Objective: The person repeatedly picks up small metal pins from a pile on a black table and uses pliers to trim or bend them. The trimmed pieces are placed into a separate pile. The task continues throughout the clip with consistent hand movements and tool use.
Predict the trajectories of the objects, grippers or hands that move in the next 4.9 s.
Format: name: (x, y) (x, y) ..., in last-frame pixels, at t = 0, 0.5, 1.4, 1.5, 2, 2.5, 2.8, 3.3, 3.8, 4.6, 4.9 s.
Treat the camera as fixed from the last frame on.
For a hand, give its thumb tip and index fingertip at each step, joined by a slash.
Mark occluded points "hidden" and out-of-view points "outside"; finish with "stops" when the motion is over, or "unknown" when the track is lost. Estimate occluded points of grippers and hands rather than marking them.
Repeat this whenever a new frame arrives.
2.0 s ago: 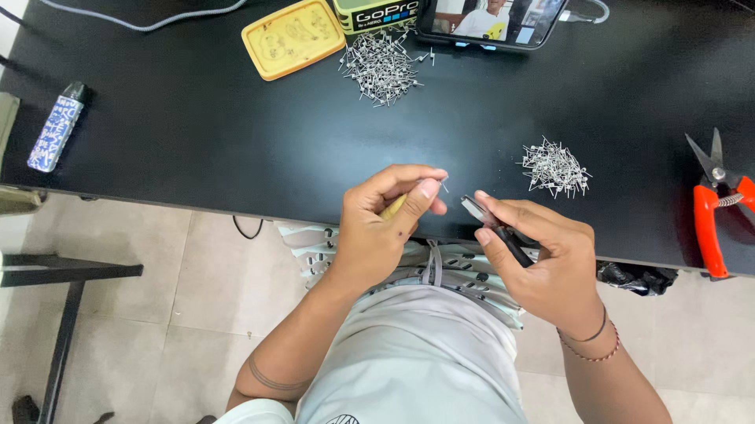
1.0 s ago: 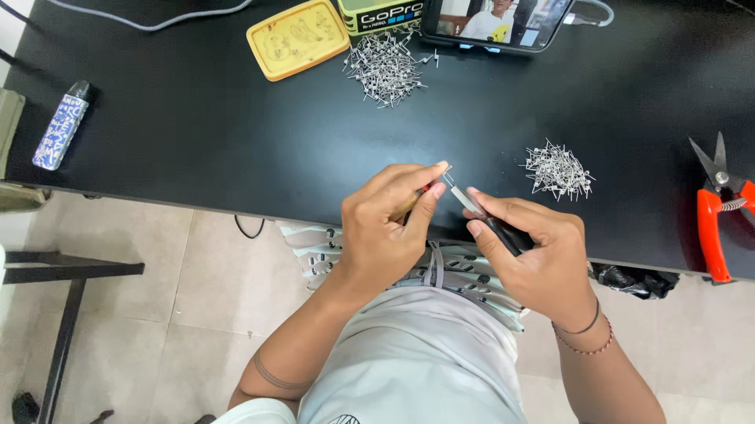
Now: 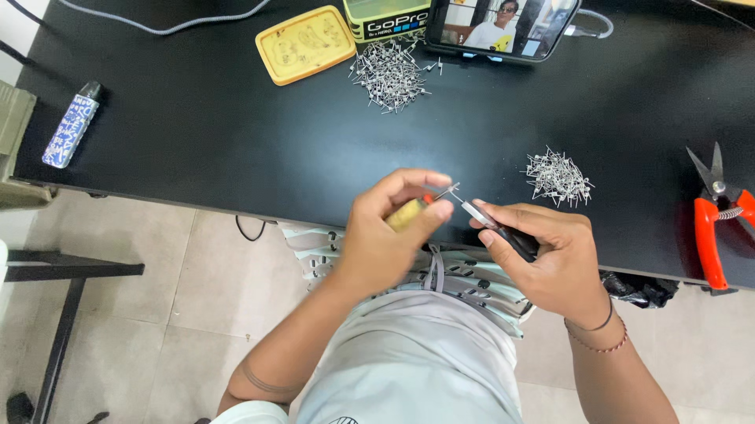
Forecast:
black-handled pliers: (503, 232) (501, 235) (505, 232) (507, 235) (548, 233) (567, 210) (565, 207) (585, 216) (573, 201) (533, 221) (507, 220)
wooden-handled looping tool: (412, 210) (416, 234) (418, 219) (419, 219) (400, 185) (391, 175) (392, 176) (392, 175) (394, 176) (434, 224) (403, 212)
small metal pin: (455, 193) (456, 201) (462, 194) (465, 198) (437, 148) hidden hidden hidden hidden hidden hidden
small metal pin: hidden hidden hidden hidden hidden hidden hidden hidden hidden (480, 206) (454, 190)
left hand: (450, 206)/(446, 178) (436, 204)/(455, 201) (459, 208)/(457, 184) (456, 203)/(459, 191) (422, 172)/(417, 187) (412, 166)/(397, 124) (414, 167)/(406, 137) (418, 165)/(414, 151) (417, 169)/(416, 152) (477, 221)/(478, 199) (444, 193)/(451, 183)
right hand: (481, 232)/(475, 212) (481, 235)/(475, 215) (485, 235)/(479, 215) (485, 239)/(481, 218) (525, 232)/(525, 207) (557, 208)/(556, 210) (545, 196)/(549, 202) (561, 209)/(564, 212) (551, 183)/(548, 183) (485, 207)/(486, 202) (493, 230)/(488, 198)

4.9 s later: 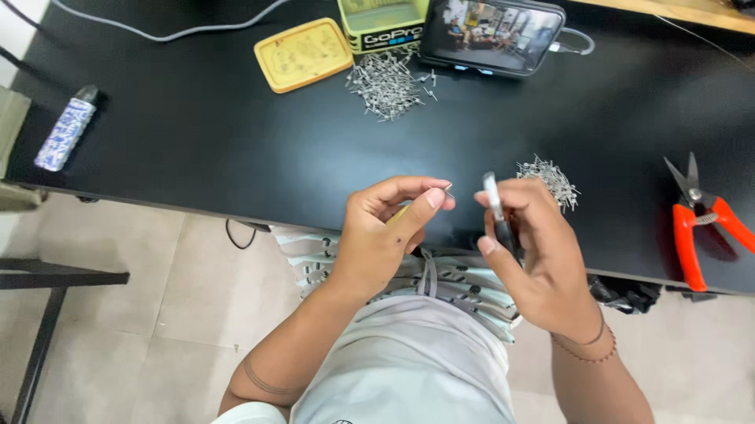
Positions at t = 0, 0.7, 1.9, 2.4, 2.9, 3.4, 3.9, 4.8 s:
black-handled pliers: (500, 219) (491, 231) (488, 228) (489, 229) stops
wooden-handled looping tool: (401, 212) (401, 216) (403, 210) (406, 207) (409, 197) (405, 230) (407, 232) (413, 216)
left hand: (441, 194)/(447, 184) (438, 192)/(444, 206) (444, 203)/(443, 181) (437, 193)/(441, 177) (432, 185)/(431, 168) (431, 203)/(444, 195) (438, 203)/(451, 192) (451, 211)/(443, 182)
right hand: (487, 229)/(482, 198) (468, 227)/(466, 209) (466, 222)/(467, 203) (466, 223)/(463, 208) (468, 227)/(465, 211) stops

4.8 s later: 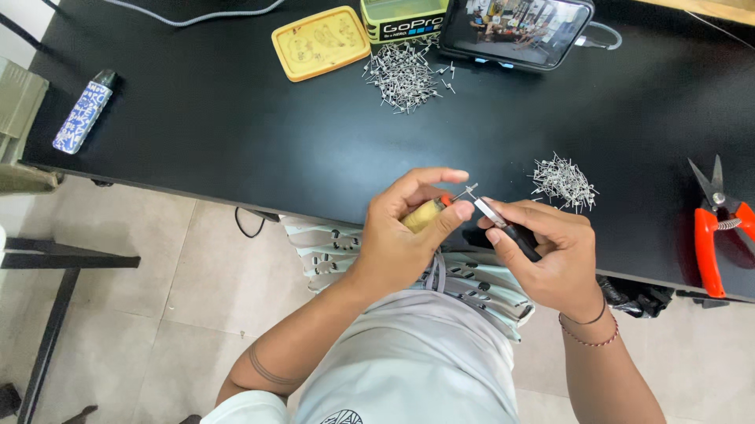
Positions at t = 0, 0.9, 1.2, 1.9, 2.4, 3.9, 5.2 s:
black-handled pliers: (510, 230) (519, 240) (540, 242) (581, 216) (568, 226) (519, 235) (520, 238)
wooden-handled looping tool: (428, 212) (429, 215) (421, 208) (408, 174) (465, 229) (427, 212) (420, 205)
small metal pin: hidden hidden hidden hidden (516, 210) (478, 190) (466, 186)
left hand: (468, 208)/(460, 178) (468, 200)/(466, 193) (456, 193)/(463, 188) (432, 166)/(429, 135) (504, 236)/(508, 210) (473, 193)/(471, 184) (455, 184)/(464, 177)
right hand: (486, 230)/(485, 209) (496, 242)/(491, 222) (519, 243)/(515, 212) (567, 210)/(569, 215) (514, 213)/(523, 211) (494, 231)/(497, 204) (497, 231)/(496, 208)

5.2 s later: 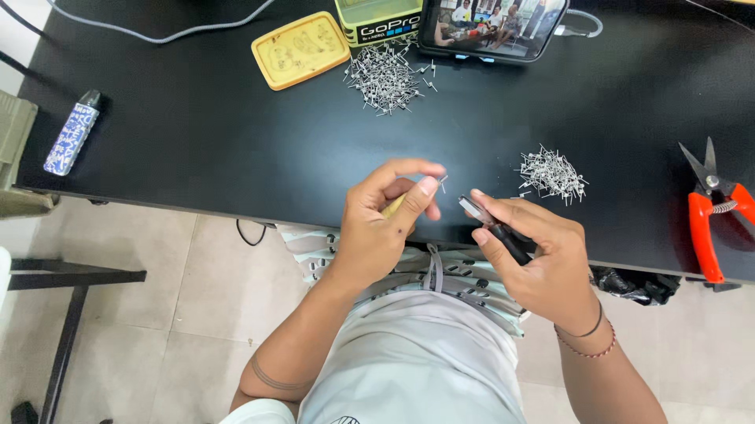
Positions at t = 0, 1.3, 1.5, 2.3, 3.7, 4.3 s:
wooden-handled looping tool: (398, 205) (412, 195) (415, 193) (414, 227) (412, 216) (412, 214)
small metal pin: (442, 184) (445, 177) (446, 176) (456, 197) (459, 201) (455, 194)
left hand: (431, 182)/(439, 175) (437, 180)/(436, 168) (440, 181)/(441, 166) (439, 204)/(454, 193) (450, 195)/(456, 190) (451, 201)/(448, 192)
right hand: (477, 227)/(474, 203) (471, 223)/(466, 204) (471, 223)/(468, 204) (478, 232)/(471, 210) (488, 236)/(486, 213) (482, 225)/(483, 205)

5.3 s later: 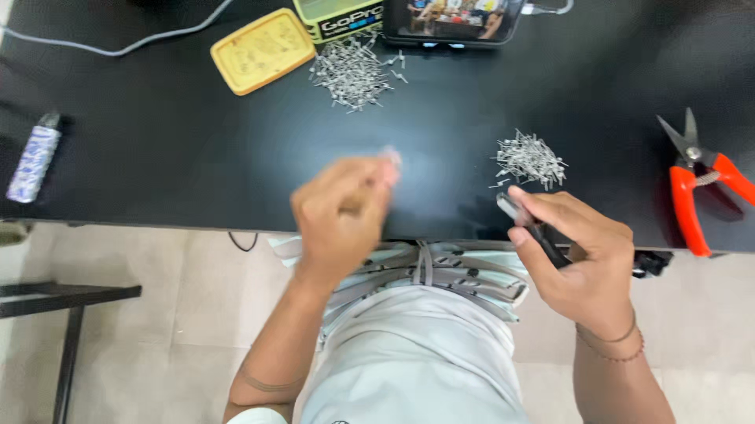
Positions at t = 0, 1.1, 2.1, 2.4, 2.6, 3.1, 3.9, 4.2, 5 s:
black-handled pliers: (534, 230) (537, 206) (477, 225) (474, 226) (473, 226) (480, 225) (465, 217) (465, 217) (471, 219)
wooden-handled looping tool: (356, 198) (418, 238) (379, 214) (383, 216) (382, 218) (378, 211) (377, 204) (377, 205) (386, 197)
small metal pin: hidden (479, 207) (423, 190) (427, 192) (428, 192) (424, 194) (413, 178) stops
left hand: (389, 172)/(394, 168) (459, 232)/(466, 208) (413, 194)/(414, 181) (419, 199)/(419, 186) (417, 195)/(428, 197) (414, 198)/(417, 204) (416, 193)/(414, 169) (415, 190)/(418, 171) (411, 180)/(407, 164)
right hand: (514, 223)/(514, 193) (474, 215)/(491, 208) (451, 223)/(450, 196) (447, 225)/(449, 201) (450, 224)/(447, 201) (457, 225)/(449, 200) (444, 213)/(441, 193) (444, 210)/(441, 187) (448, 219)/(446, 201)

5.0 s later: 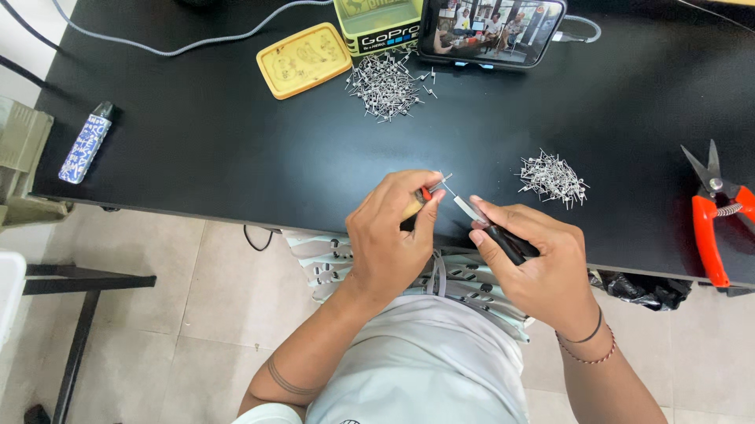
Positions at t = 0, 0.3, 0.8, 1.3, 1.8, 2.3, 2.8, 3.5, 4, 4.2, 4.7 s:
black-handled pliers: (495, 231) (497, 231) (502, 233) (503, 233) (503, 234) (504, 239) (509, 238) (579, 220) (540, 199) (544, 190) (553, 212)
wooden-handled looping tool: (415, 204) (413, 205) (420, 219) (424, 221) (420, 219) (424, 243) (422, 222) (377, 171) (386, 180) (386, 182) (439, 245)
small metal pin: (447, 185) (450, 187) (459, 193) (459, 194) (459, 195) (461, 205) (467, 202) hidden hidden hidden hidden
left hand: (440, 189)/(439, 174) (440, 203)/(442, 185) (454, 201)/(457, 186) (456, 207)/(456, 189) (458, 213)/(448, 185) (444, 213)/(462, 205) (460, 204)/(460, 198) (396, 159)/(369, 97) (407, 170)/(397, 135) (410, 175)/(401, 145) (478, 241)/(485, 214)
right hand: (472, 230)/(472, 212) (474, 230)/(476, 212) (480, 231)/(478, 215) (481, 233)/(477, 215) (482, 234)/(478, 214) (484, 239)/(480, 219) (489, 244)/(487, 221) (565, 216)/(569, 223) (530, 194)/(530, 197) (528, 181)/(532, 185) (494, 210)/(504, 203)

